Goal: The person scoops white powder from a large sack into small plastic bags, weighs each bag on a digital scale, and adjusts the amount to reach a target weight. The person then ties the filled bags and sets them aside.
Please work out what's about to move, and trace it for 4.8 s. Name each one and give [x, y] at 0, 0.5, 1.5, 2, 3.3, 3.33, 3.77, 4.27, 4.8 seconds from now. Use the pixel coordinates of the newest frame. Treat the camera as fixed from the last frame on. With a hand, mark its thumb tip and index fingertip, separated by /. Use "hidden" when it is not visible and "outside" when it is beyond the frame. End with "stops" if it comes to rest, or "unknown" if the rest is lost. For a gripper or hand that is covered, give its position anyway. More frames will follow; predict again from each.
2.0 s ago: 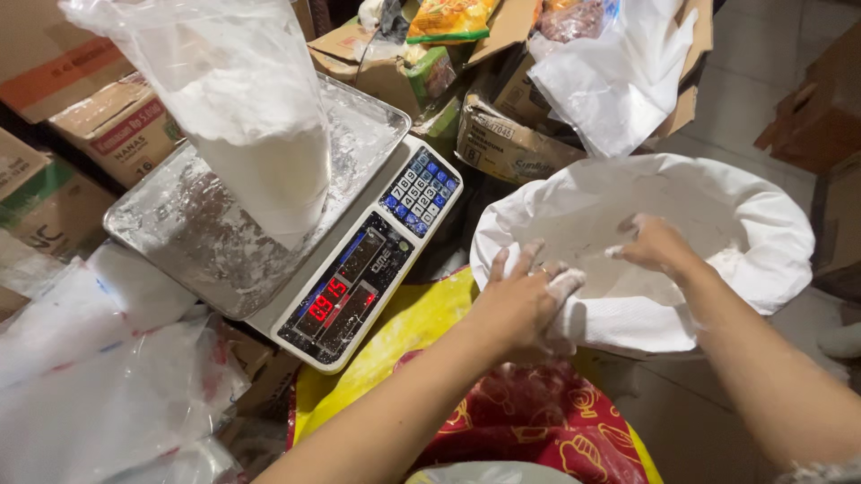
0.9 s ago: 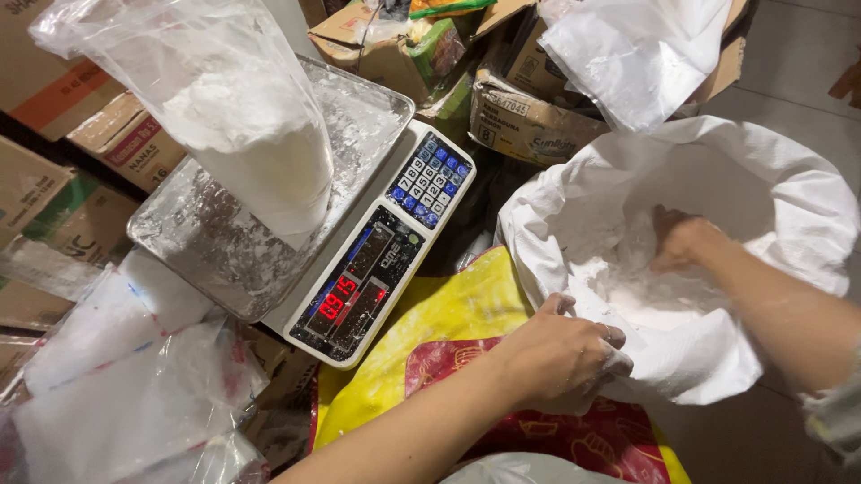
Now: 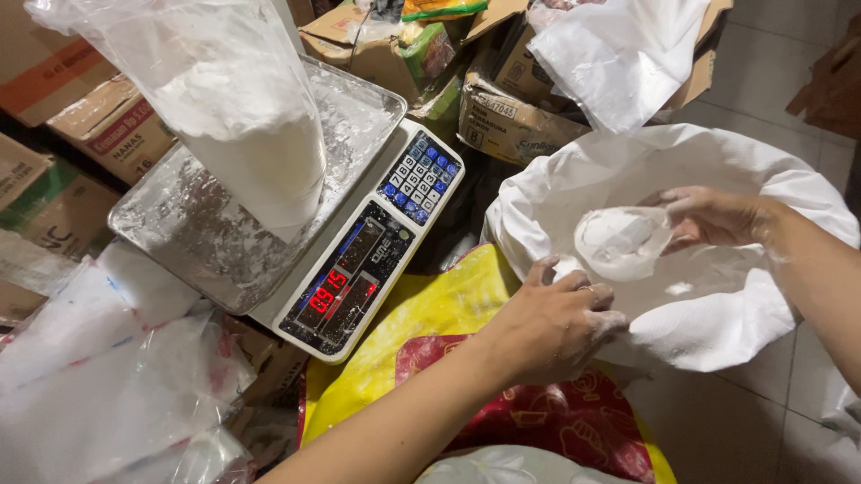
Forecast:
clear plastic bag of white powder: [239, 118] [239, 118] [282, 99] [265, 129] [235, 130] [235, 131] [234, 123] stops
clear plastic scoop cup: [622, 242] [629, 230] outside outside outside outside outside outside outside
left hand: [599, 340]/[620, 326] [594, 319]/[609, 295] [113, 33]/[77, 11] [128, 24]/[145, 10] outside outside outside outside [162, 9]/[159, 2]
right hand: [665, 220]/[638, 209] [680, 205]/[659, 196] outside outside outside outside outside outside outside

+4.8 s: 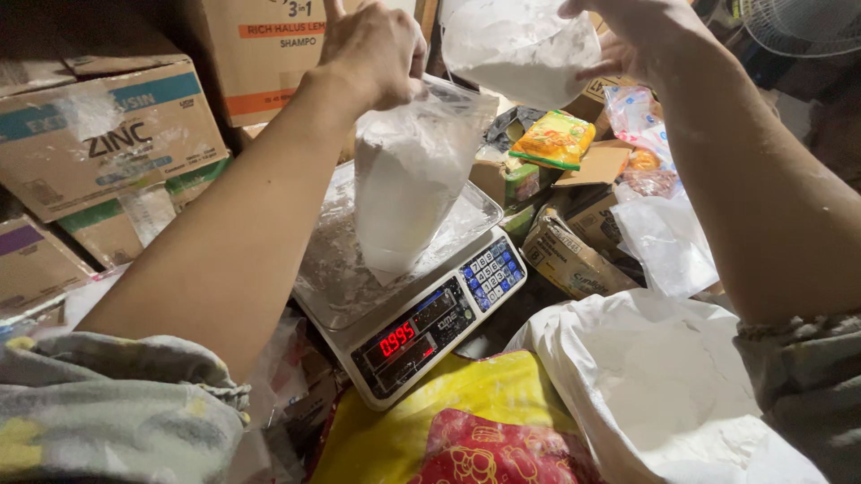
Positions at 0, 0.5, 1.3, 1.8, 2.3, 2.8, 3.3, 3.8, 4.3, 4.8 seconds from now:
clear plastic bag of white powder: [412, 175] [412, 175] [412, 175] [412, 175] [412, 175] [412, 175] [412, 175] [412, 175] [417, 176] [395, 182]
clear plastic scoop cup: [519, 50] [620, 156] [639, 393] [644, 401] [644, 401] [644, 401] [644, 401] hidden hidden hidden
left hand: [411, 93]/[413, 90] [402, 82]/[407, 80] [631, 229]/[662, 179] [755, 240]/[758, 239] [724, 230]/[764, 247] [723, 303]/[720, 330] [616, 227]/[625, 213] [405, 53]/[340, 2] [366, 76]/[378, 77] [332, 35]/[328, 43]
right hand: [568, 14]/[591, 11] [683, 142]/[684, 147] [670, 393]/[669, 380] [777, 315]/[753, 316] [749, 290]/[753, 283] [747, 344]/[729, 362] [605, 227]/[607, 198] [481, 82]/[480, 100] [491, 90]/[495, 82] [496, 78]/[505, 75]

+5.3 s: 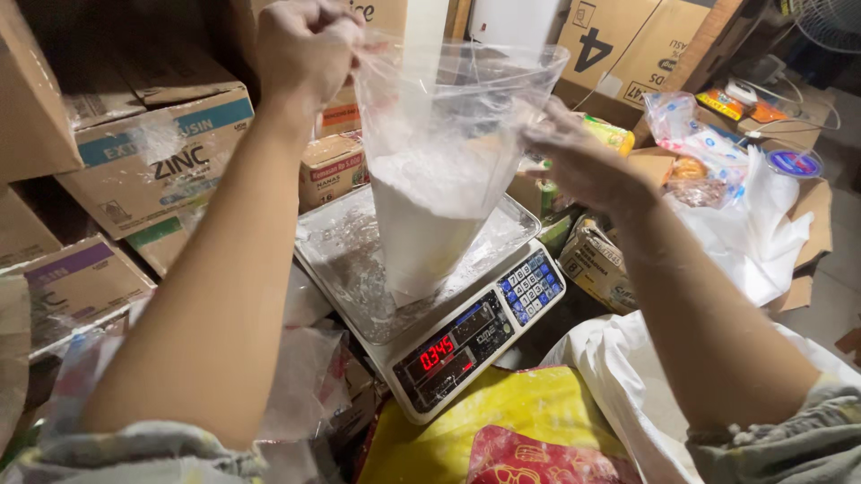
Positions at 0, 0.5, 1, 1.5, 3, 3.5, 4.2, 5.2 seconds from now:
clear plastic bag of white powder: [433, 186] [435, 217] [437, 211] [438, 223] [438, 219] [444, 226] [442, 231] [461, 354]
left hand: [348, 31]/[357, 31] [446, 151]/[432, 158] [484, 153]/[447, 85] [474, 167]/[455, 158] [470, 152]/[453, 99] [479, 161]/[479, 161] [455, 149]/[457, 178] [526, 242]/[516, 281]
right hand: [526, 127]/[528, 91] [445, 174]/[459, 147] [458, 131]/[441, 134] [448, 128]/[442, 149] [465, 130]/[464, 161] [459, 121]/[451, 140] [467, 158]/[453, 171] [552, 189]/[564, 196]

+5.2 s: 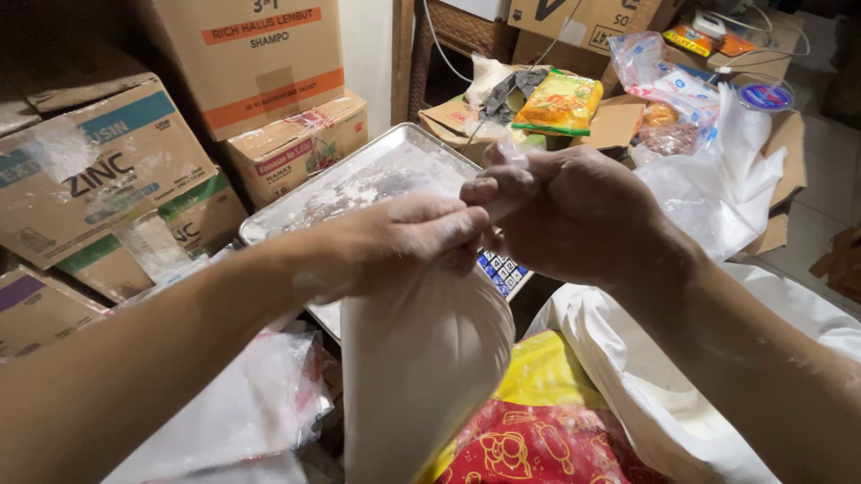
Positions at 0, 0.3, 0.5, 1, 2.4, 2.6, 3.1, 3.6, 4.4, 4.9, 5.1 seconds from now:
clear plastic bag of white powder: [420, 350] [441, 349] [434, 345] [451, 400] [442, 296] [521, 159] [667, 166] [465, 119] [405, 229] [407, 254] [400, 248]
left hand: [481, 216]/[475, 259] [488, 232]/[481, 266] [479, 244]/[475, 268] [530, 310]/[493, 347] [480, 190]/[477, 215] [549, 57]/[542, 86] [543, 19]/[552, 29] [488, 35]/[506, 31] [388, 142]/[385, 123] [381, 178]/[380, 135] [369, 163]/[383, 139]
right hand: [502, 153]/[516, 160] [536, 185]/[530, 122] [514, 252]/[463, 184] [572, 310]/[586, 303] [610, 192]/[599, 206] [635, 59]/[593, 63] [537, 91]/[515, 75] [516, 35]/[496, 66] [407, 118]/[393, 125] [373, 153]/[376, 131] [374, 160]/[375, 138]

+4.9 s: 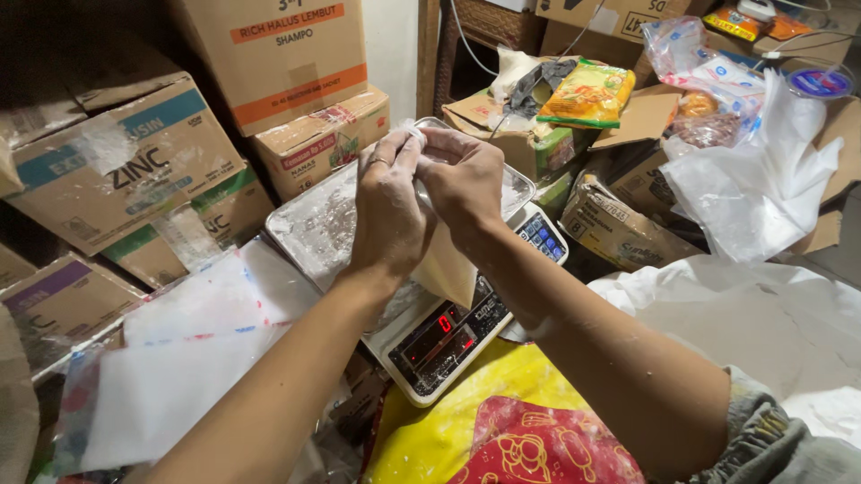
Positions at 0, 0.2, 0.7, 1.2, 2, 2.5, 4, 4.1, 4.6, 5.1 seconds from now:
clear plastic bag of white powder: [440, 249] [434, 244] [428, 237] [436, 234] [440, 232] [438, 230] [437, 235] [440, 235] [499, 236] [713, 320]
left hand: [417, 175]/[416, 133] [406, 160]/[419, 137] [385, 143]/[348, 123] [402, 149]/[363, 126] [435, 157]/[426, 151] [416, 137]/[411, 148] [431, 138]/[435, 152] [439, 138]/[435, 152] [519, 88]/[524, 94] outside
right hand: [409, 151]/[412, 130] [409, 158]/[410, 137] [403, 151]/[456, 127] [423, 155]/[447, 140] [446, 163]/[461, 121] [434, 169]/[432, 152] [425, 114]/[440, 159] [428, 114]/[437, 157] [530, 39]/[529, 92] outside

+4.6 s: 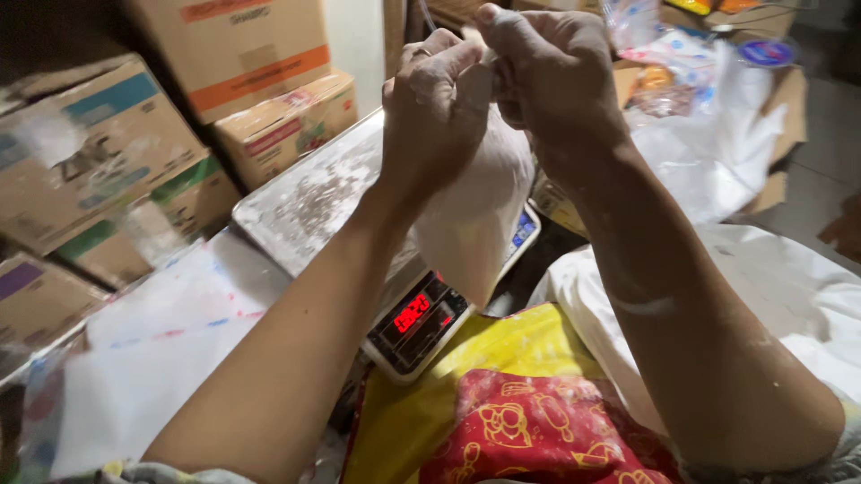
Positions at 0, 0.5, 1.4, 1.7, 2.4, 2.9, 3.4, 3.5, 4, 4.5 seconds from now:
clear plastic bag of white powder: [474, 215] [678, 285] outside outside outside outside stops
left hand: [484, 62]/[490, 69] [835, 122]/[836, 126] outside outside outside outside outside outside outside outside
right hand: [493, 10]/[494, 65] outside outside outside outside outside outside outside outside outside

